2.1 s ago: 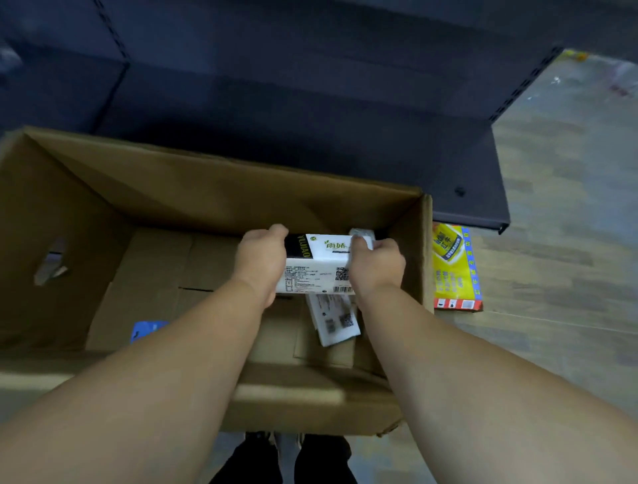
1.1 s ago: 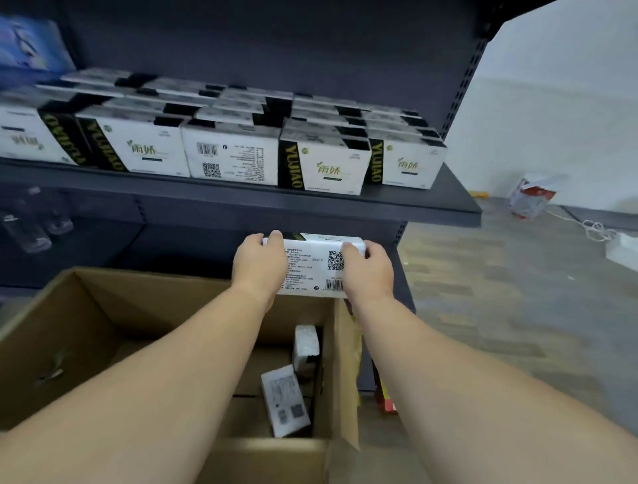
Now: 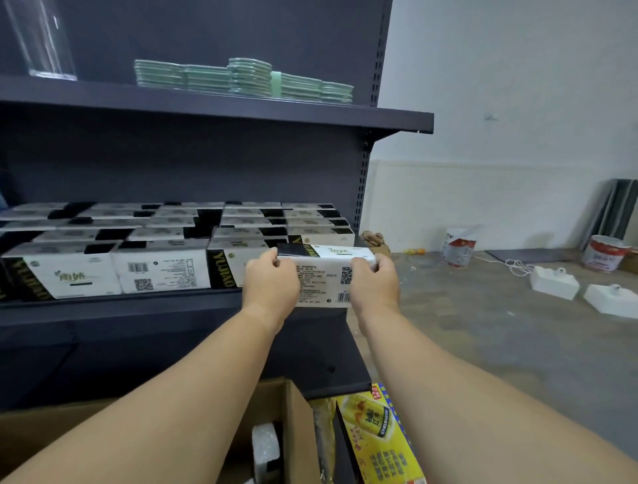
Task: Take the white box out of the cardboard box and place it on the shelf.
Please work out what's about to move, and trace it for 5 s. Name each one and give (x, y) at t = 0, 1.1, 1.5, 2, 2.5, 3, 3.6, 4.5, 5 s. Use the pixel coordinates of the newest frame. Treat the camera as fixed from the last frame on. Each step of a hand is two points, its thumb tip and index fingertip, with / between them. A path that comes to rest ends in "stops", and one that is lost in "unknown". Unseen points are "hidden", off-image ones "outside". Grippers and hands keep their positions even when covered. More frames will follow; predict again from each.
white tissue box with black stripe: (324, 276) (315, 267) (313, 265) (327, 257) (341, 260) stops
left hand: (280, 259)/(277, 246) (303, 244)/(290, 242) (299, 247)/(284, 246) (263, 251)/(246, 247) (215, 284)/(215, 287) (212, 342)/(213, 345) (214, 408)/(212, 414) (233, 470)/(230, 480) (241, 481)/outside
right hand: (357, 264)/(357, 260) (351, 245)/(353, 244) (351, 242)/(361, 242) (315, 220)/(338, 217) (245, 263)/(237, 281) (232, 333)/(226, 350) (236, 403)/(236, 421) outside unknown

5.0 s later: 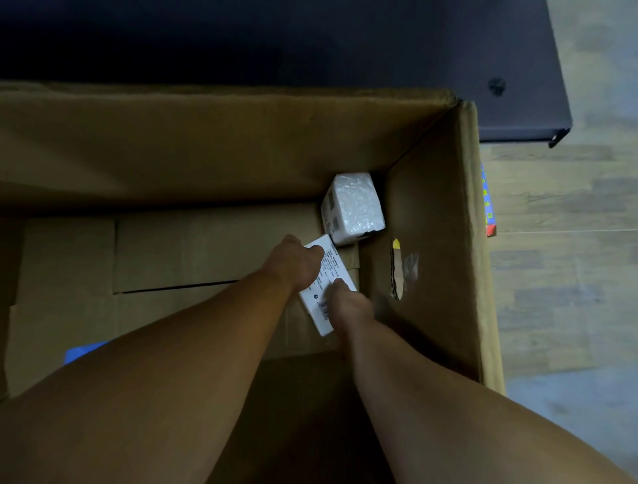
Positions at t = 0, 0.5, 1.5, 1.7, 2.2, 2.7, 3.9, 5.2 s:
white tissue box with black stripe: (327, 282) (328, 283) (264, 246) (229, 231) hidden hidden hidden hidden
left hand: (318, 247)/(301, 246) (310, 256)/(290, 251) (187, 224)/(195, 233) (110, 189)/(134, 201) unknown

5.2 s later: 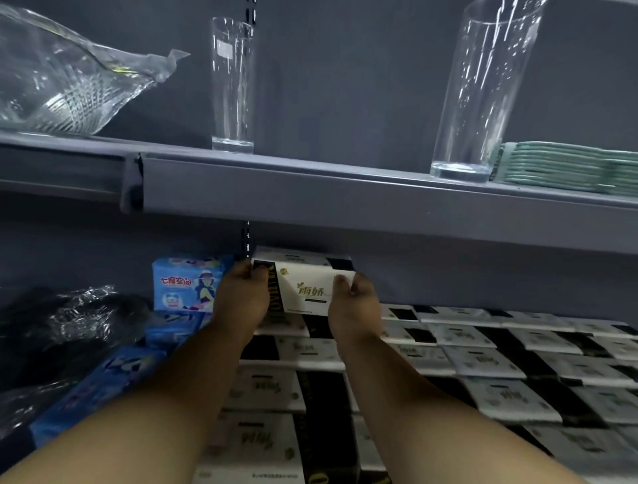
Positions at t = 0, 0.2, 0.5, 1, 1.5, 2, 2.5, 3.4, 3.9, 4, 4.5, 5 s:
left hand: (259, 263)/(266, 267) (261, 263)/(265, 264) (262, 264)/(265, 261) (262, 261)/(266, 268) (296, 246)/(294, 260) (569, 384)/(578, 418) unknown
right hand: (343, 277)/(344, 274) (339, 273)/(337, 273) (335, 276)/(336, 272) (332, 276)/(342, 271) (360, 253)/(354, 257) (630, 392)/(564, 387) unknown

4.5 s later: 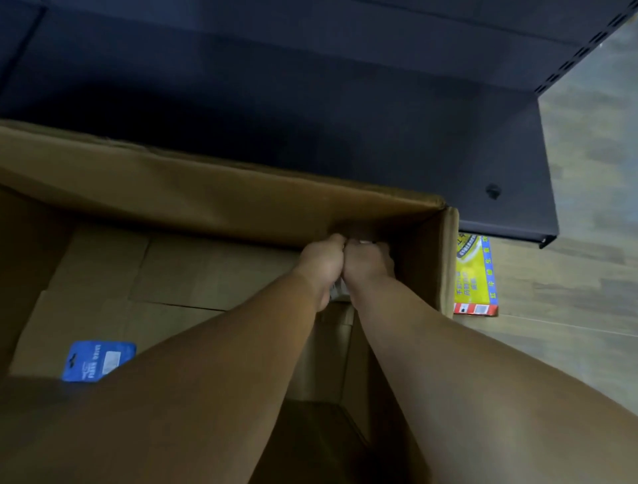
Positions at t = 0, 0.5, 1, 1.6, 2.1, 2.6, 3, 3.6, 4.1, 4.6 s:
white tissue box with black stripe: (341, 281) (315, 267) (283, 255) outside hidden hidden hidden hidden hidden hidden
left hand: (341, 238)/(357, 250) (333, 272)/(340, 274) (256, 236)/(247, 236) outside unknown
right hand: (345, 238)/(358, 248) (344, 243)/(328, 257) (315, 259)/(320, 265) (14, 133)/(38, 154) unknown

